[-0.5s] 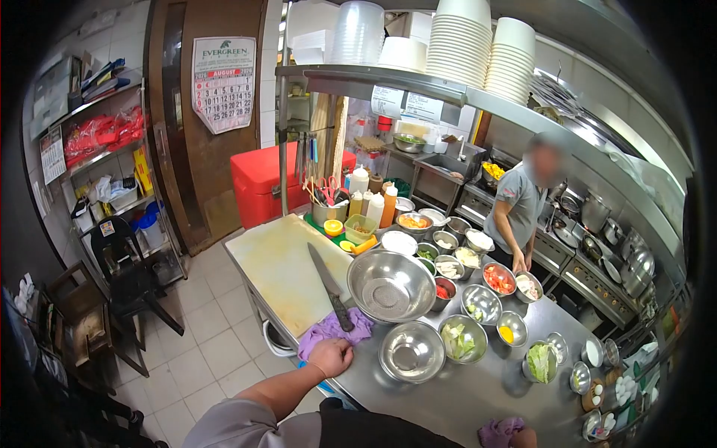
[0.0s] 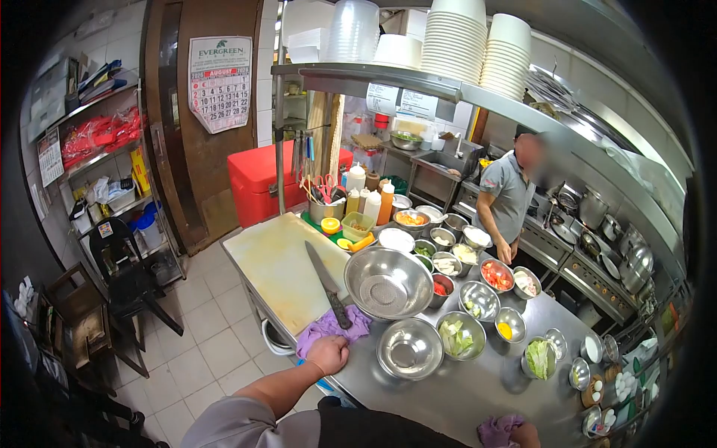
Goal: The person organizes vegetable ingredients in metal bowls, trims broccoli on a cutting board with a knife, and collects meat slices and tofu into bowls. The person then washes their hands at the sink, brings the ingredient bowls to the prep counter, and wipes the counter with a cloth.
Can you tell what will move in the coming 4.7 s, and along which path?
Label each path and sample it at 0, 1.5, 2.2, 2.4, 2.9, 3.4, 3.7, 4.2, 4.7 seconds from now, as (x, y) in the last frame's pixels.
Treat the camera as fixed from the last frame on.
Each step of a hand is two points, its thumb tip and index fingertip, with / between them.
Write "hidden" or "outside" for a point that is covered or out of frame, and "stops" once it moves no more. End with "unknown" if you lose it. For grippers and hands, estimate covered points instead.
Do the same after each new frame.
left hand: (345, 348)/(344, 346) (307, 296)/(304, 287) stops
right hand: (511, 427)/(515, 427) (499, 422)/(502, 422) (546, 375)/(551, 372) (556, 367)/(557, 368) (560, 355)/(556, 355) (559, 376)/(542, 383) (541, 381)/(532, 387) (538, 384)/(528, 389) (530, 375)/(517, 379)

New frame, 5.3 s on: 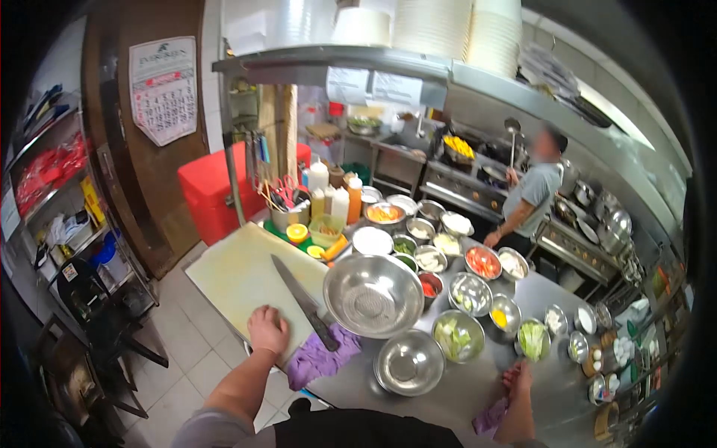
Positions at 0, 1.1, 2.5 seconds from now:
right hand: (525, 360)/(517, 364) (478, 378)/(491, 371) (482, 377)/(490, 374)

